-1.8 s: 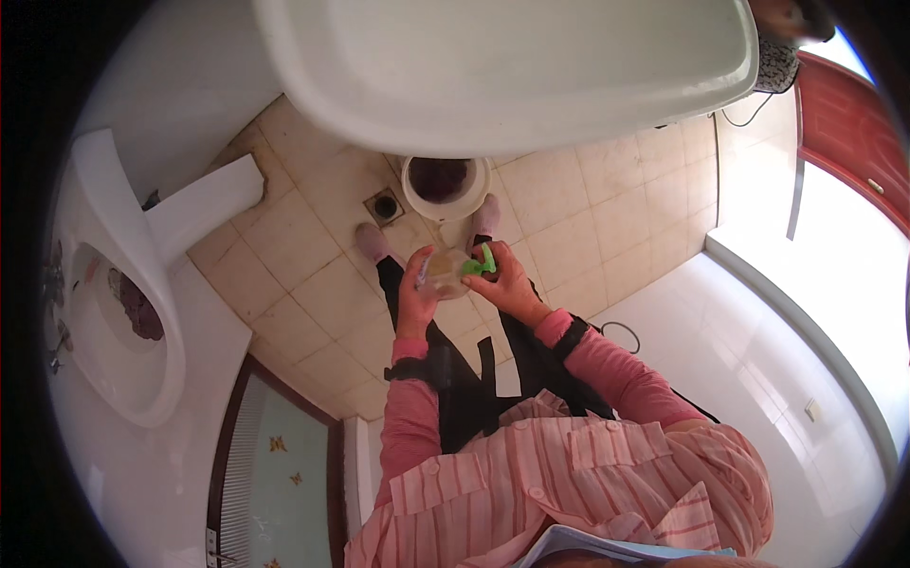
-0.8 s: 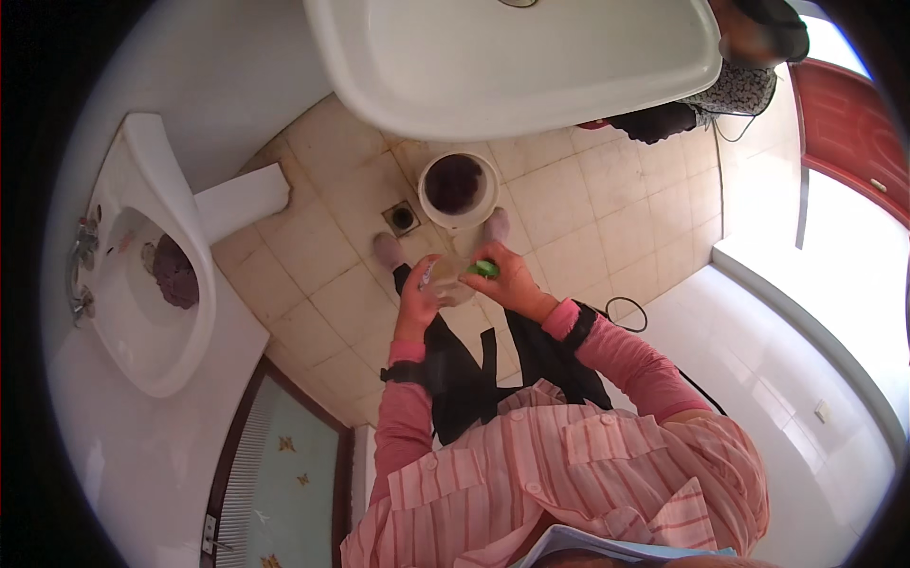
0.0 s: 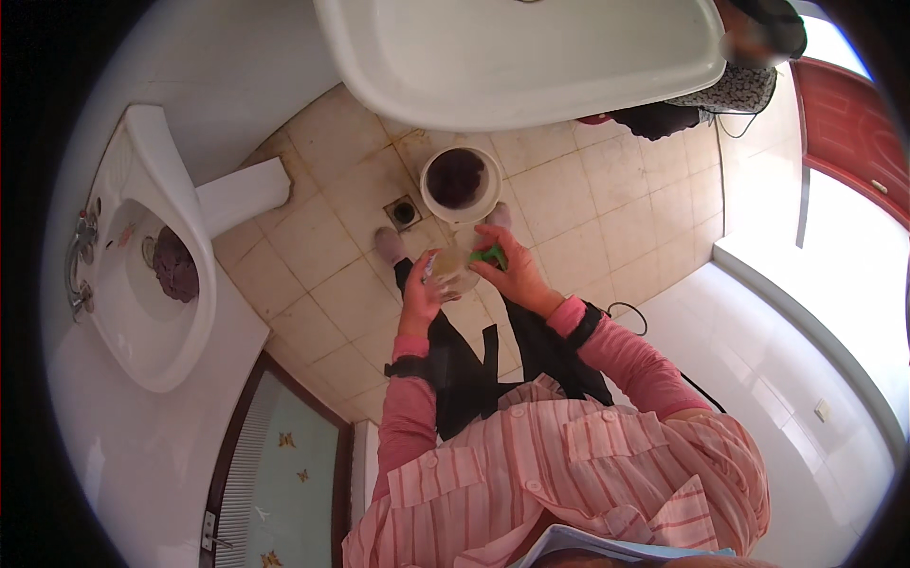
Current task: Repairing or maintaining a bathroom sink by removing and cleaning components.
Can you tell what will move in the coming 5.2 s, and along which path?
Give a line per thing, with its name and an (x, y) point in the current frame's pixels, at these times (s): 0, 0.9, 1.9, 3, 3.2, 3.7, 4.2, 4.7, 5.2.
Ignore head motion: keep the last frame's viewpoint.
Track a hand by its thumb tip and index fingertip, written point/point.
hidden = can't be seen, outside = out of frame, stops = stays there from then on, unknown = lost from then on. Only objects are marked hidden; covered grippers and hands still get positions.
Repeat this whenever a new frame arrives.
clear soap bottle: (449, 271) (430, 251) (423, 233) (427, 223) (427, 223) (428, 229) (435, 235) (445, 244) (451, 255)
green pump cap with tube: (488, 257) (511, 226) (533, 230) (538, 231) (537, 231) (539, 231) (546, 219) (518, 225) (503, 255)
left hand: (422, 256)/(439, 250) (405, 248)/(412, 247) (401, 220)/(403, 226) (412, 207)/(402, 217) (412, 209)/(402, 218) (410, 214)/(398, 220) (409, 226)/(416, 226) (416, 234)/(426, 225) (421, 243)/(438, 230)
right hand: (479, 268)/(482, 231) (507, 233)/(507, 215) (525, 239)/(528, 221) (531, 240)/(534, 223) (530, 240)/(533, 223) (530, 240)/(534, 223) (536, 223)/(541, 208) (507, 235)/(511, 216) (492, 265)/(495, 243)

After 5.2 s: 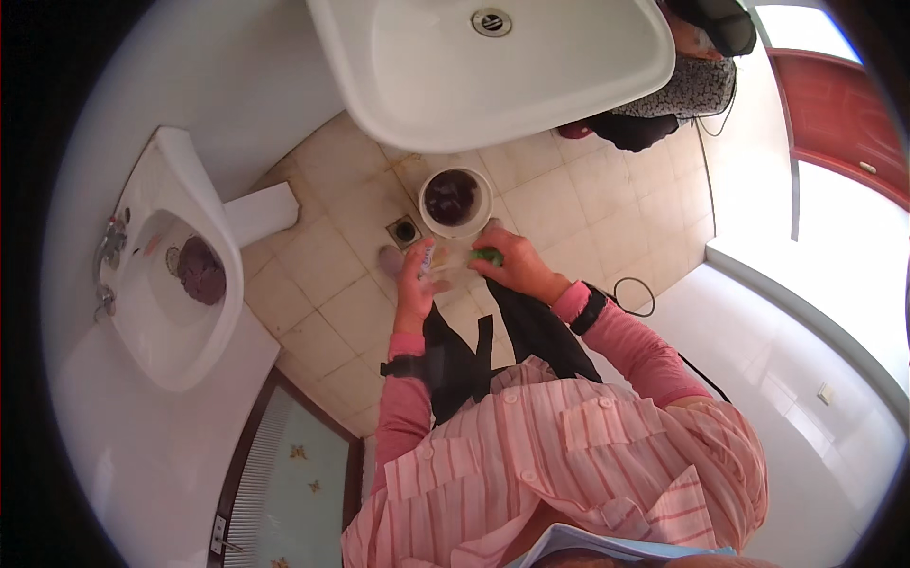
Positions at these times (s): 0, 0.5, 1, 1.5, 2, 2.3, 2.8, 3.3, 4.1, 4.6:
clear soap bottle: (445, 263) (444, 261) (413, 265) (387, 275) (348, 284) (217, 310) (147, 178) (140, 177) stops
green pump cap with tube: (486, 256) (490, 260) (414, 319) (383, 362) (325, 366) (168, 304) (121, 168) (105, 189) stops
left hand: (418, 252)/(432, 240) (408, 251)/(426, 232) (367, 267)/(390, 242) (345, 277)/(367, 251) (300, 290)/(321, 259) (243, 318)/(254, 274) (319, 371)/(323, 355) (309, 347)/(314, 336) (370, 355)/(370, 351) (335, 357)/(328, 352)
right hand: (478, 266)/(480, 246) (480, 274)/(484, 248) (454, 292)/(420, 248) (421, 319)/(390, 313) (360, 314)/(327, 313) (198, 275)/(185, 248) (124, 165)/(139, 131) (234, 219)/(227, 195) (486, 247)/(489, 246) (435, 255)/(446, 248)

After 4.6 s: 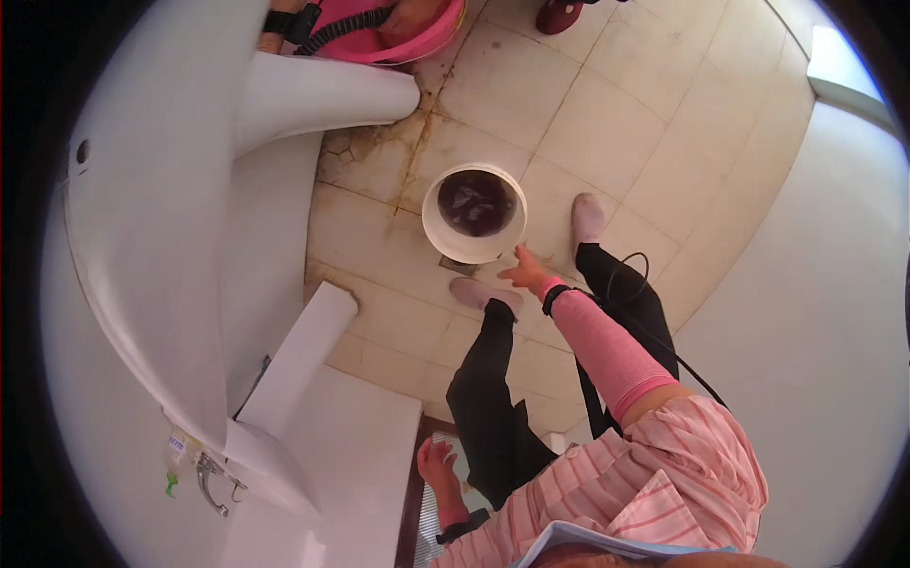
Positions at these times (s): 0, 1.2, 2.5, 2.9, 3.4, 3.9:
white plastic bucket: (473, 213) (498, 205) (844, 189) (843, 80) hidden hidden
left hand: (436, 445)/(431, 438) (424, 426)/(424, 421) unknown
right hand: (501, 272)/(513, 250) (503, 203)/(492, 203) (850, 207)/(851, 212) (845, 120)/(846, 123) unknown

